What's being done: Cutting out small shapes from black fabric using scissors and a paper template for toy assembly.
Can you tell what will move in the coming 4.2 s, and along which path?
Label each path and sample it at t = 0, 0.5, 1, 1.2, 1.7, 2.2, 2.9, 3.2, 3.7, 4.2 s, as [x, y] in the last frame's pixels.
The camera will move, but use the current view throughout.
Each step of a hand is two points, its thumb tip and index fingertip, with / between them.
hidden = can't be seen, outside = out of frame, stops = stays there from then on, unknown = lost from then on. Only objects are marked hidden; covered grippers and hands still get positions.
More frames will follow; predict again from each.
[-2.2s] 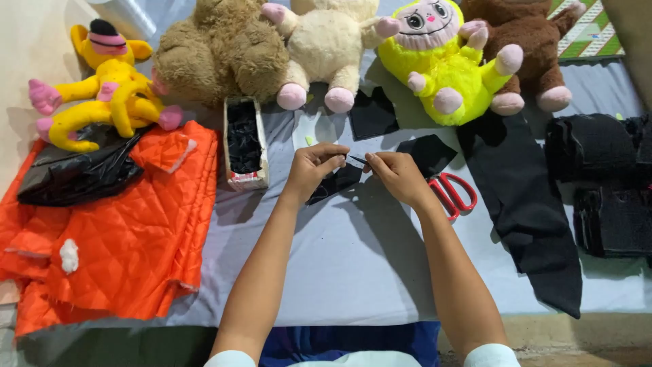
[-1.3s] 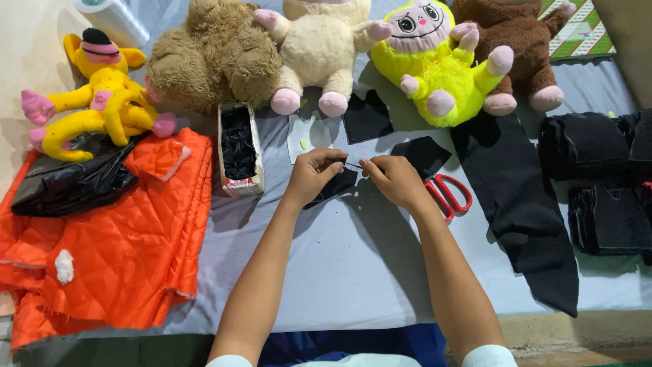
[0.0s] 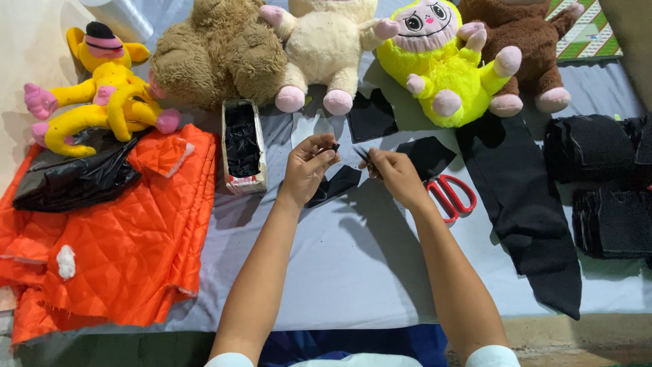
tiny black fabric cutout: [334, 148] [353, 160] [352, 159] [352, 161] [347, 156] [339, 153] [352, 167] [351, 166] [351, 167] hidden
left hand: [333, 152]/[332, 136] [353, 167]/[350, 142] [352, 164]/[351, 144] [353, 166]/[352, 146] [346, 161]/[349, 146] [338, 155]/[343, 146] [349, 171]/[355, 159] [348, 171]/[353, 159] [350, 175]/[355, 160] [293, 146]/[302, 138]
right hand: [370, 148]/[363, 170] [357, 161]/[357, 165] [357, 162]/[355, 165] [354, 161]/[354, 163] [360, 156]/[357, 158] [365, 153]/[363, 166] [359, 161]/[362, 179] [360, 160]/[365, 181] [360, 160]/[368, 181] [370, 151]/[377, 172]

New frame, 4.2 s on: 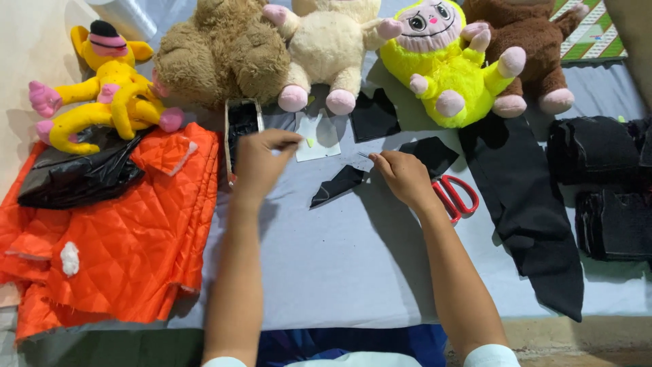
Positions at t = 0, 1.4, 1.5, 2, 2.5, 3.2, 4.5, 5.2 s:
black thread snips: [371, 157] [384, 154] [379, 155] [381, 154] [383, 155] [401, 144] [390, 153] [371, 165]
black fabric scrap: [339, 185] [359, 174] [354, 175] [356, 177] [359, 175] [361, 190] [366, 171] [339, 142]
left hand: [296, 146]/[305, 138] [346, 151]/[351, 152] [344, 150]/[350, 153] [357, 161]/[358, 144] [356, 156]/[354, 147] [350, 172]/[365, 169] [360, 168]/[366, 157] [330, 140]/[331, 126]
right hand: [373, 152]/[380, 173] [369, 154]/[368, 157] [363, 159]/[364, 158] [364, 169]/[369, 162] [368, 166]/[375, 164] [381, 153]/[389, 152] [374, 158]/[379, 161] [374, 151]/[363, 162]

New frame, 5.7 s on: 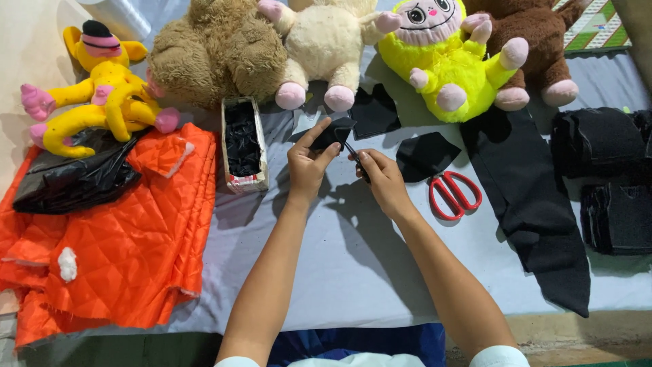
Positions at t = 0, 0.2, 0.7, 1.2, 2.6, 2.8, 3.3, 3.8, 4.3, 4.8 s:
black thread snips: [358, 160] [356, 159] [355, 159] [355, 162] [355, 160] [355, 160] [357, 159] [358, 161] [367, 161] [392, 143]
black fabric scrap: [332, 135] [336, 135] [337, 137] [335, 135] [337, 139] [338, 139] [343, 141] [343, 138] [335, 136] [356, 155]
left hand: [338, 143]/[326, 118] [344, 149]/[334, 121] [347, 154]/[336, 122] [343, 151]/[329, 117] [347, 158]/[334, 123] [347, 158]/[334, 125] [352, 161]/[338, 126] [353, 158]/[335, 124] [348, 152]/[327, 116] [350, 158]/[350, 130]
right hand: [360, 152]/[348, 156] [361, 152]/[349, 160] [361, 153]/[348, 163] [359, 154]/[346, 163] [360, 153]/[348, 163] [360, 153]/[347, 163] [362, 152]/[352, 164] [364, 153]/[353, 165] [371, 148]/[359, 157] [375, 145]/[381, 154]

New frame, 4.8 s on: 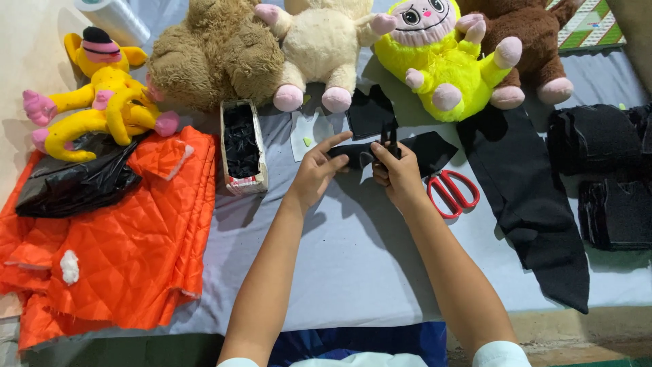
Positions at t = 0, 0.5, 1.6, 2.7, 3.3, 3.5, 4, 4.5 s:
black thread snips: [389, 143] [390, 147] [384, 146] [366, 162] stops
black fabric scrap: [354, 155] [356, 145] [353, 153] [339, 147] [346, 148] stops
left hand: [348, 158]/[348, 131] [337, 146]/[341, 125] [356, 164]/[356, 141] [346, 151]/[336, 126] [350, 160]/[341, 130] [352, 160]/[340, 127] stops
right hand: [373, 145]/[379, 154] [370, 143]/[377, 152] [367, 151]/[369, 155] [372, 158]/[360, 162] [370, 159]/[358, 168] stops

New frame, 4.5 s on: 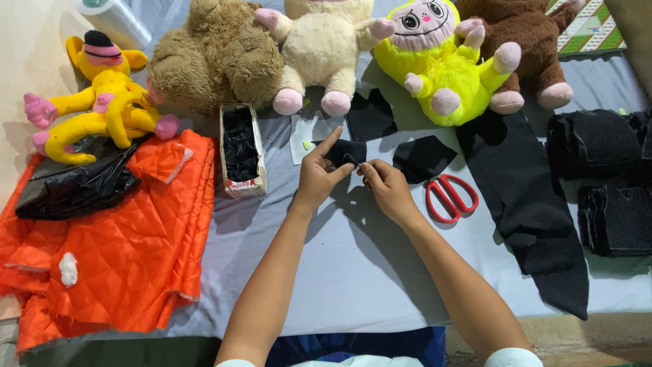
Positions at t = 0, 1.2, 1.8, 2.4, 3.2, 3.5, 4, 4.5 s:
black thread snips: [362, 170] [362, 171] [360, 171] [362, 179] [369, 176] [380, 163] [390, 106] [378, 106]
black fabric scrap: [346, 153] [346, 152] [348, 158] [349, 171] [350, 167] [343, 168] stops
left hand: [353, 167]/[339, 127] [353, 164]/[337, 123] [358, 179]/[347, 129] [356, 190]/[356, 143] [350, 197]/[351, 146] [346, 213]/[344, 162] [356, 122]/[359, 111] [339, 110]/[343, 101]
right hand: [365, 162]/[357, 173] [366, 163]/[357, 175] [364, 164]/[360, 181] [366, 176]/[369, 194] [353, 180]/[356, 182] [363, 174]/[366, 170] [363, 115]/[366, 112] [367, 109]/[358, 116]

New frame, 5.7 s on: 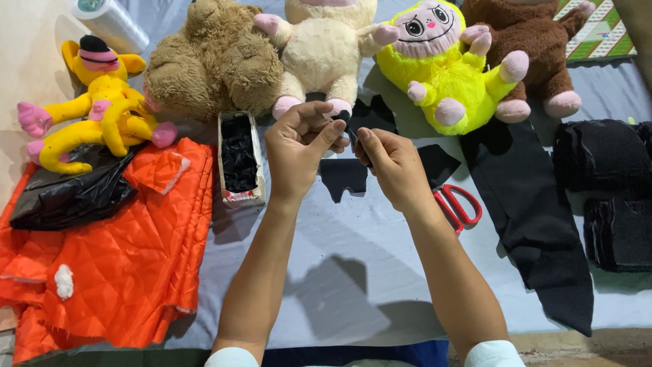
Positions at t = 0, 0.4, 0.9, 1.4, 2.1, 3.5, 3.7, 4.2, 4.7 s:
black thread snips: [357, 141] [360, 142] [381, 131] [398, 127] [378, 134] [363, 143] [379, 142] [365, 144] [364, 145]
small rounded black fabric cutout: [342, 119] [336, 122] [355, 145] [362, 125] [340, 123] [344, 136] [341, 132] [355, 121] [355, 122]
left hand: [342, 124]/[336, 109] [335, 120]/[326, 102] [350, 147]/[339, 102] [356, 133]/[343, 103] [334, 126]/[315, 87] [340, 137]/[329, 96] [334, 130]/[322, 91] [349, 125]/[332, 100] [348, 125]/[330, 105]
right hand: [364, 126]/[354, 155] [366, 128]/[361, 159] [363, 144]/[362, 145] [368, 129]/[368, 126] [384, 118]/[366, 143] [368, 134]/[372, 168] [381, 119]/[378, 162] [374, 124]/[358, 155] [371, 126]/[361, 157]

